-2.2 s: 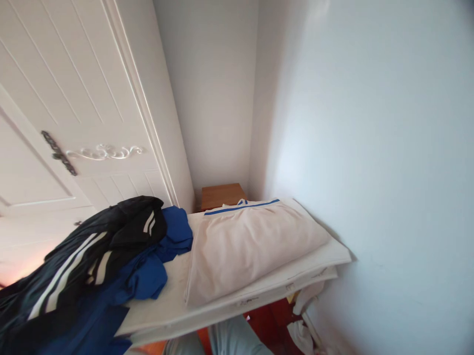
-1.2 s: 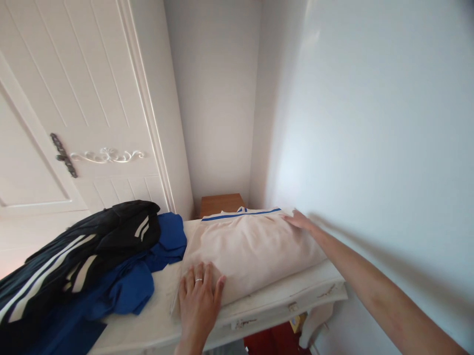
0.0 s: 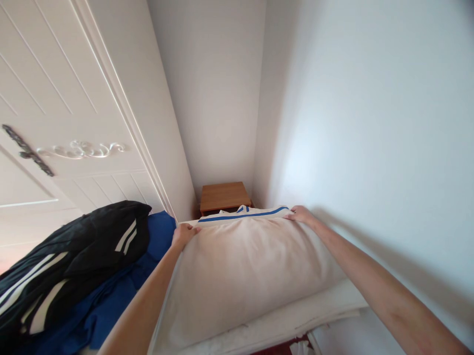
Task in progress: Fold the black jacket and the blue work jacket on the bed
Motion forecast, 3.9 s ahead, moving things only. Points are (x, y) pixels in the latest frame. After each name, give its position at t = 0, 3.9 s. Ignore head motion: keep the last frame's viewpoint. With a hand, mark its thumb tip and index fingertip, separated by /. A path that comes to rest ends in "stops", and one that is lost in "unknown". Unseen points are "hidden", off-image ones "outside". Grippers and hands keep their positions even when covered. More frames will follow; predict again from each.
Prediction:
folded beige garment with blue stripe: (244, 271) (314, 276)
left hand: (199, 228)/(194, 234) (277, 220)/(274, 213)

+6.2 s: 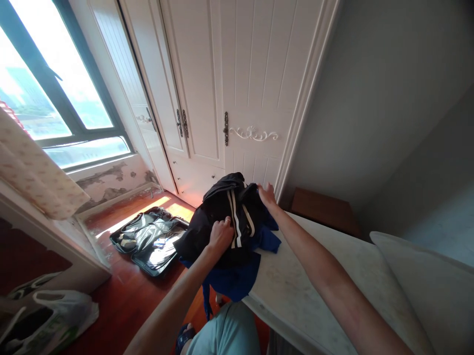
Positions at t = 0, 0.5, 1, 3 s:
black jacket with white stripes: (222, 219) (217, 224) (229, 228) (238, 229)
left hand: (229, 229)/(229, 232) (233, 230)/(232, 232) (241, 241)/(245, 241) (232, 216)/(234, 211)
right hand: (254, 183)/(261, 184) (230, 201)/(239, 194) (258, 207)/(257, 205) (420, 276)/(421, 264)

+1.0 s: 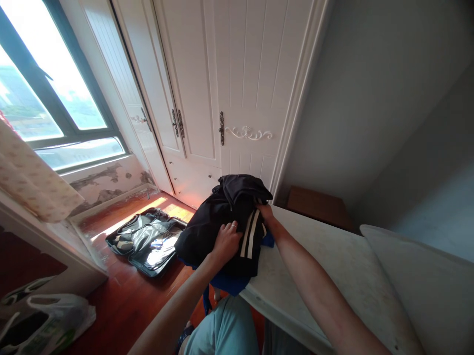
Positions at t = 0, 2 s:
left hand: (238, 237)/(242, 237) (229, 213)/(232, 208)
right hand: (254, 204)/(253, 203) (405, 265)/(407, 254)

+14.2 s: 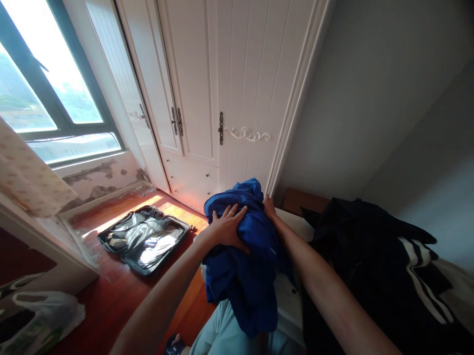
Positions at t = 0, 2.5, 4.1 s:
black jacket with white stripes: (370, 276) (370, 276) (461, 328)
blue work jacket: (244, 251) (235, 241) (239, 242)
left hand: (250, 252)/(249, 206) (233, 203)/(229, 199) (334, 159)/(316, 162)

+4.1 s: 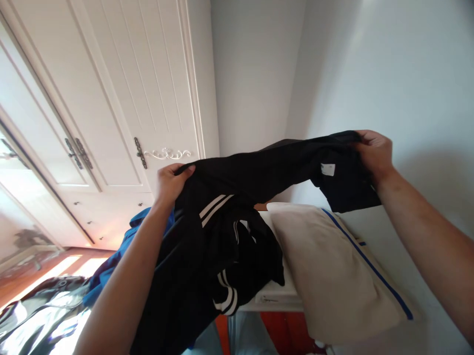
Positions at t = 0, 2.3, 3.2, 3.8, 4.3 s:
black jacket with white stripes: (222, 232) (363, 254) (289, 277) (286, 272) (264, 264)
left hand: (196, 168)/(191, 171) (214, 206)/(214, 209) (228, 228)/(220, 223) (227, 197)/(224, 199) (207, 196)/(201, 195)

